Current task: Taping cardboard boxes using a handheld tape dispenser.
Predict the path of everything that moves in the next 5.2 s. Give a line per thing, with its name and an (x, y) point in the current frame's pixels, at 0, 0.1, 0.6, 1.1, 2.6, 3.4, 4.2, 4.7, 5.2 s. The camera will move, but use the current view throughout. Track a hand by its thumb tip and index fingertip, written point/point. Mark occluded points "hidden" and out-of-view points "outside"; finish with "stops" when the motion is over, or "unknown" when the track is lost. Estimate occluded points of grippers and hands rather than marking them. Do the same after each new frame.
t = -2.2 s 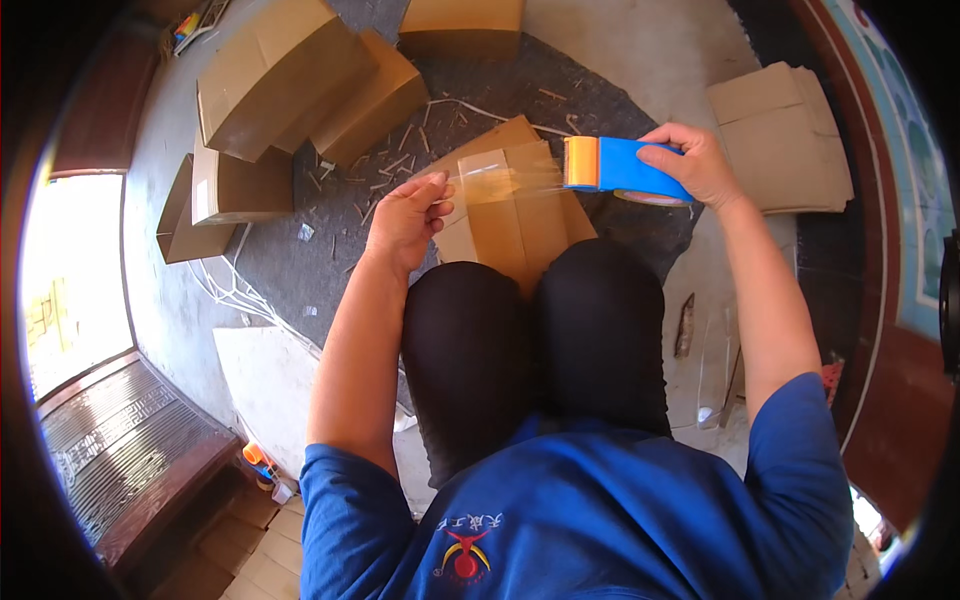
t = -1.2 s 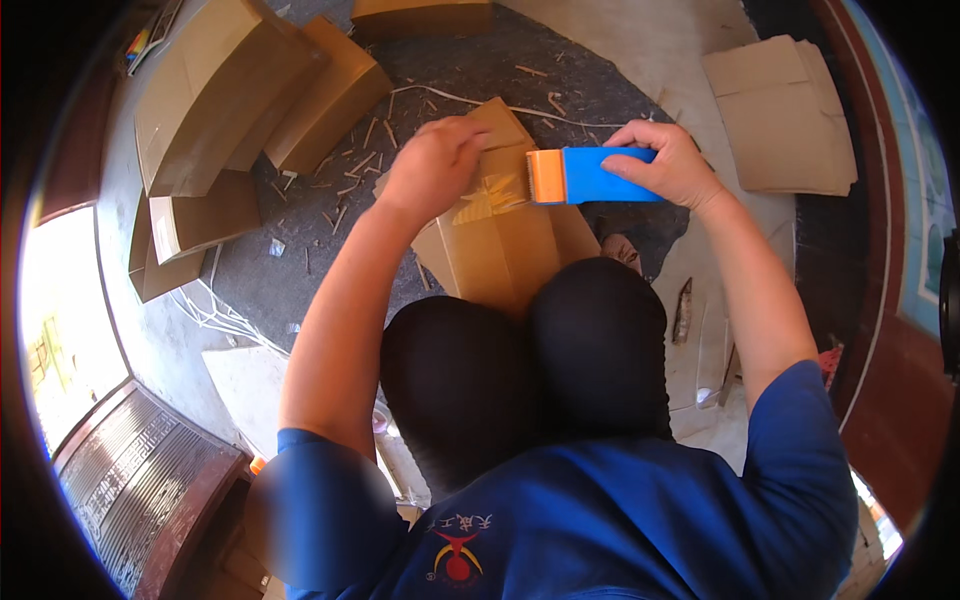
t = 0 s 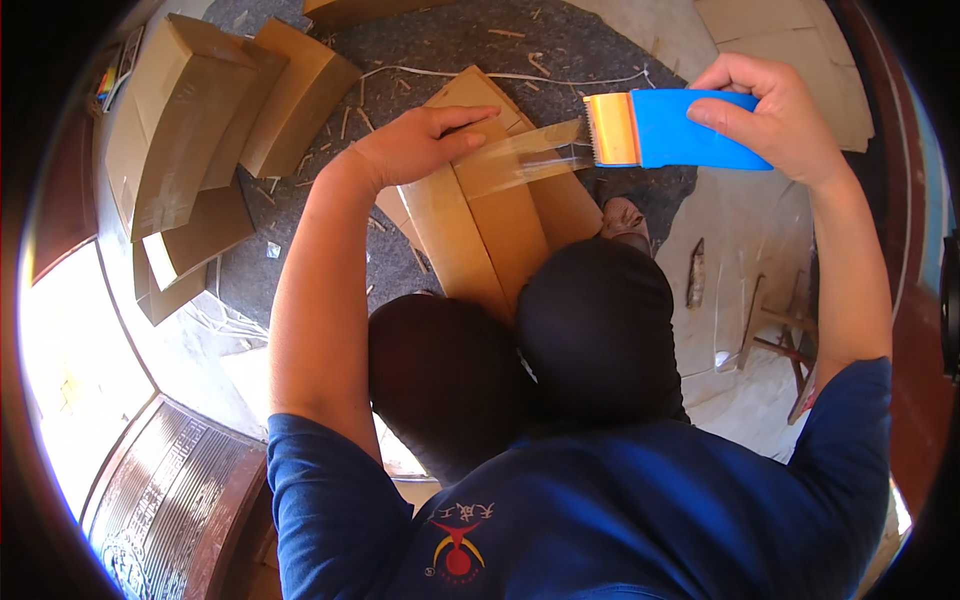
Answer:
blue and orange tape dispenser: (675, 129) (675, 133) (656, 124) (657, 128) (545, 155) (603, 145) (642, 390) (610, 296) (594, 283)
brown cardboard box: (477, 222) (480, 223) (476, 217) (478, 217) (474, 216) (480, 245) (480, 245) (480, 245) (477, 214)
left hand: (481, 141)/(494, 123) (479, 141)/(491, 116) (467, 127)/(474, 119) (462, 163)/(474, 125) (461, 145)/(470, 129) (389, 111)/(377, 110) (524, 390)/(550, 385) (440, 298)/(438, 295) (448, 276)/(453, 270)
right hand: (695, 112)/(701, 107) (694, 116)/(700, 111) (674, 111)/(677, 104) (674, 114)/(676, 105) (554, 144)/(560, 130) (618, 139)/(610, 120) (682, 398)/(672, 358) (627, 295)/(618, 269) (608, 280)/(598, 256)

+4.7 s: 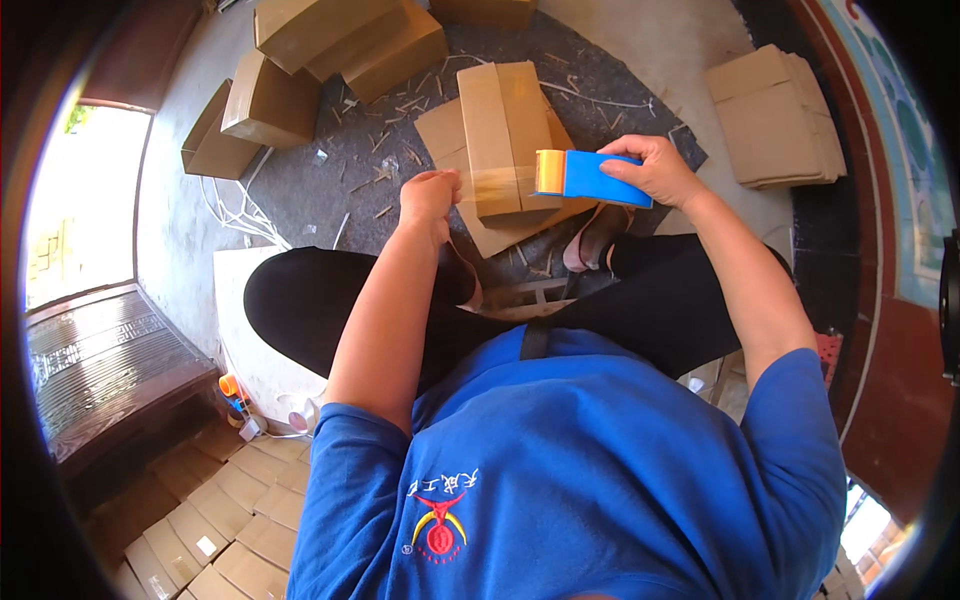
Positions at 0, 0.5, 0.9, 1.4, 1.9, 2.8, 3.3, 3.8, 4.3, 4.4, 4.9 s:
blue and orange tape dispenser: (593, 175) (581, 178) (579, 179) (645, 175) (579, 183) (604, 226) (632, 193) (566, 172) (575, 134) (572, 132) (557, 125)
left hand: (458, 175)/(457, 175) (464, 185)/(468, 190) (533, 210)/(511, 155) unknown
right hand: (605, 169)/(600, 159) (592, 171)/(587, 161) (591, 172)/(585, 164) (655, 166)/(651, 159) (568, 191)/(571, 180) (596, 203)/(602, 188) (635, 185)/(632, 174) (591, 166)/(580, 153) (590, 126)/(585, 116) (585, 121)/(581, 112) (563, 112)/(564, 105)

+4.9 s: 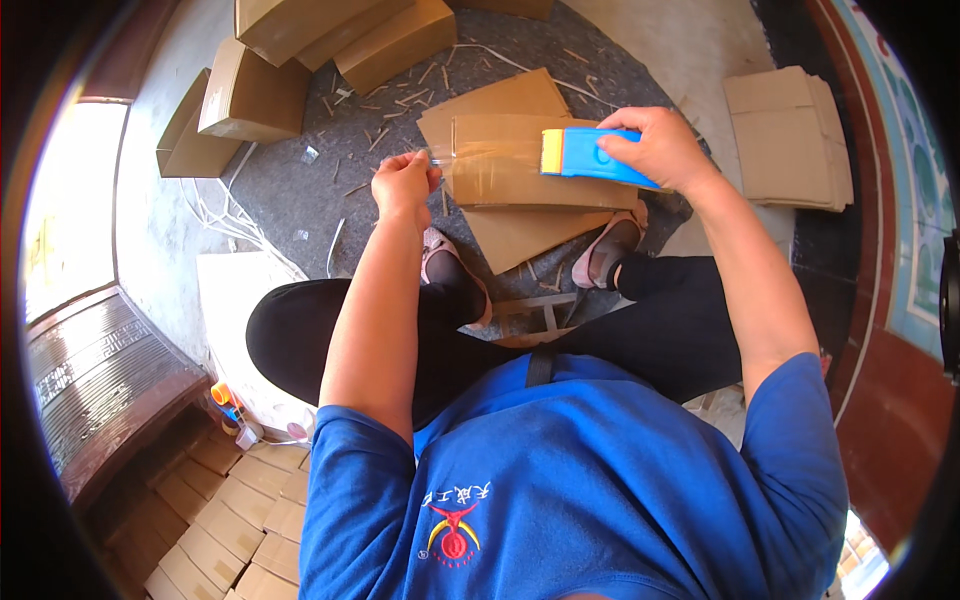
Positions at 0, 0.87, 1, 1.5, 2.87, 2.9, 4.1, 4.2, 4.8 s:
blue and orange tape dispenser: (597, 156) (618, 157) (664, 167) (673, 176) (678, 208) (679, 207) (661, 149) (651, 81) (695, 206)
brown cardboard box: (537, 160) (542, 163) (544, 163) (565, 162) (544, 163) (541, 163) (574, 30) outside outside
brown cardboard box: (518, 225) (518, 225) (518, 225) (518, 225) (518, 225) (518, 225) (518, 225) (518, 225) (514, 168)
left hand: (423, 152)/(421, 156) (476, 135)/(431, 135) (473, 135)/(440, 139) (516, 142)/(480, 108) (623, 208)/(618, 135) (625, 204)/(619, 133) (475, 7)/(462, 10) outside (467, 211)/(452, 215)
right hand: (607, 144)/(605, 132) (628, 148)/(626, 136) (676, 160)/(670, 150) (682, 168)/(678, 159) (641, 208)/(632, 182) (642, 202)/(635, 173) (652, 98)/(652, 87) (641, 46)/(650, 30) (693, 181)/(692, 154)

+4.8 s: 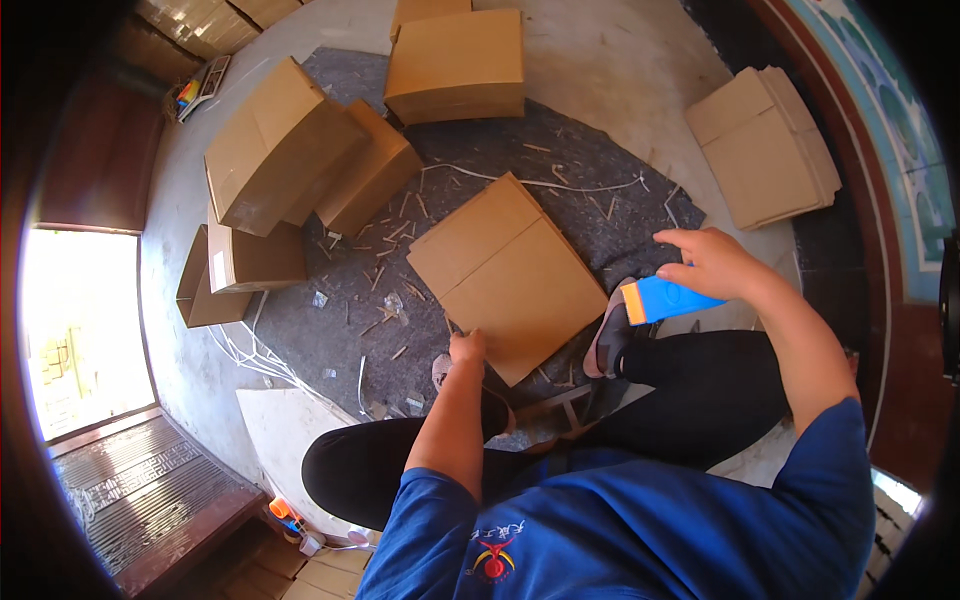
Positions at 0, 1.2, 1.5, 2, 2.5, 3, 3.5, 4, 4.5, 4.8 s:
blue and orange tape dispenser: (670, 297) (633, 208) (557, 160) (590, 116) (577, 231) (608, 322) (599, 318) (596, 287) (629, 277) (627, 278)
brown cardboard box: (456, 64) (456, 64) (475, 103) (511, 49) (344, 63) stops
brown cardboard box: (507, 276) (496, 278) (500, 276) (499, 279) (488, 271) (543, 291) (552, 304) (541, 297) (529, 272) (533, 288)
left hand: (474, 327)/(462, 331) (476, 331)/(472, 335) (483, 331)/(481, 333) (491, 335)/(490, 332) (485, 303)/(470, 291) (551, 312)/(522, 284) (520, 320)/(497, 283) (487, 337)/(478, 295) (518, 296)/(510, 275) (537, 215)/(545, 166)
right hand: (662, 275)/(659, 239) (608, 178)/(615, 140) (544, 131)/(557, 123) (593, 67)/(592, 85) (542, 202)/(553, 201) (546, 300)/(588, 291) (569, 289)/(579, 282) (578, 242)/(580, 247) (564, 241)/(578, 246) (559, 244)/(574, 246)

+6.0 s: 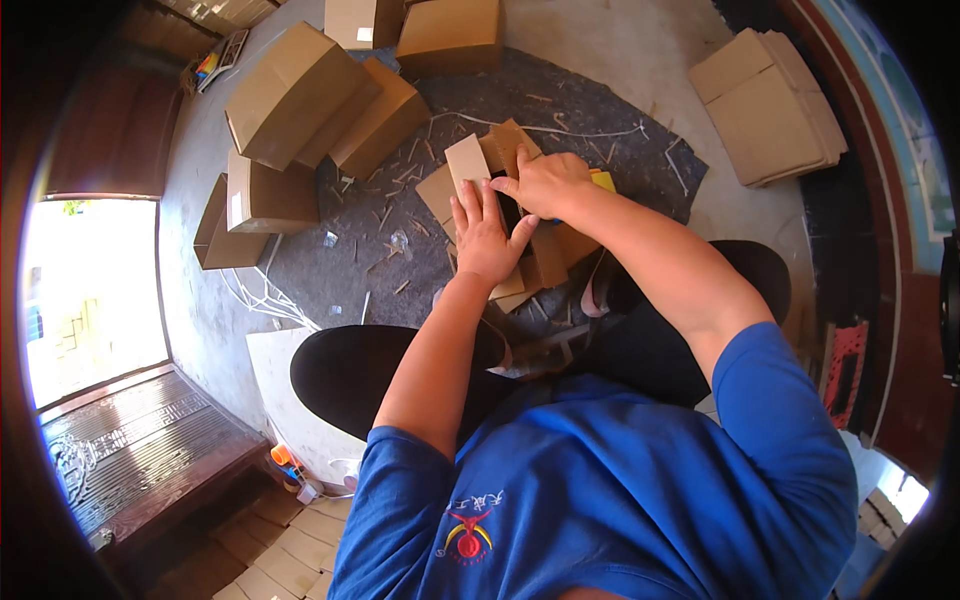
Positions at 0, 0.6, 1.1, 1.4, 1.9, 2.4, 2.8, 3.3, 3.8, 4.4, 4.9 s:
blue and orange tape dispenser: (591, 186) (621, 284) (619, 274) (612, 203) (632, 101) (583, 122) (570, 128) (578, 131) (571, 139) (578, 141) (563, 150)
brown cardboard box: (506, 210) (505, 209) (502, 213) (507, 214) (500, 174) (504, 188) (504, 188) (504, 188) (515, 203) (506, 206) (507, 205)
left hand: (524, 214)/(482, 181) (521, 219)/(492, 186) (525, 224)/(498, 190) (520, 219)/(496, 185) (487, 212)/(494, 207) (478, 85)/(542, 104) (498, 109)/(521, 118) (438, 168)/(440, 168) (463, 191)/(459, 190) (502, 145)/(491, 152) (499, 142)/(491, 151)
right hand: (499, 183)/(528, 149) (548, 296)/(550, 233) (552, 292)/(550, 232) (598, 179)/(606, 127) (667, 90)/(666, 85) (605, 114)/(608, 101) (590, 111)/(590, 105) (590, 116)/(591, 112) (579, 126)/(579, 122) (592, 126)/(593, 123) (567, 145)/(577, 137)

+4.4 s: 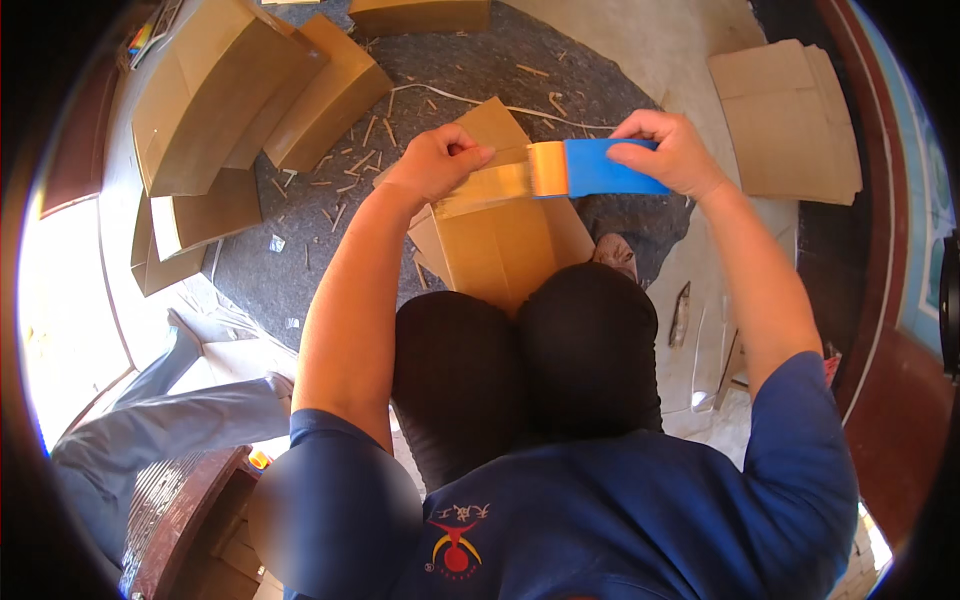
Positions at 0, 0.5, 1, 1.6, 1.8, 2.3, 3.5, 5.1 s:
blue and orange tape dispenser: (597, 168) (574, 175) (564, 185) (677, 322) (679, 351) (613, 311) (610, 300) (535, 385)
brown cardboard box: (492, 232) (491, 227) (491, 220) (517, 351) (517, 351) (517, 351) (515, 333) (496, 311)
left hand: (492, 156)/(475, 160) (487, 151)/(475, 161) (398, 166)/(382, 158) (460, 320)/(570, 282) (467, 369)/(550, 385) (442, 305)/(443, 311) (555, 333)/(513, 278) (493, 214)/(470, 182)
right hand: (620, 153)/(620, 146) (582, 170)/(595, 158) (573, 181)/(577, 171) (726, 324)/(735, 288) (728, 349)/(720, 316) (630, 307)/(632, 286) (626, 293)/(628, 274) (538, 374)/(540, 344)

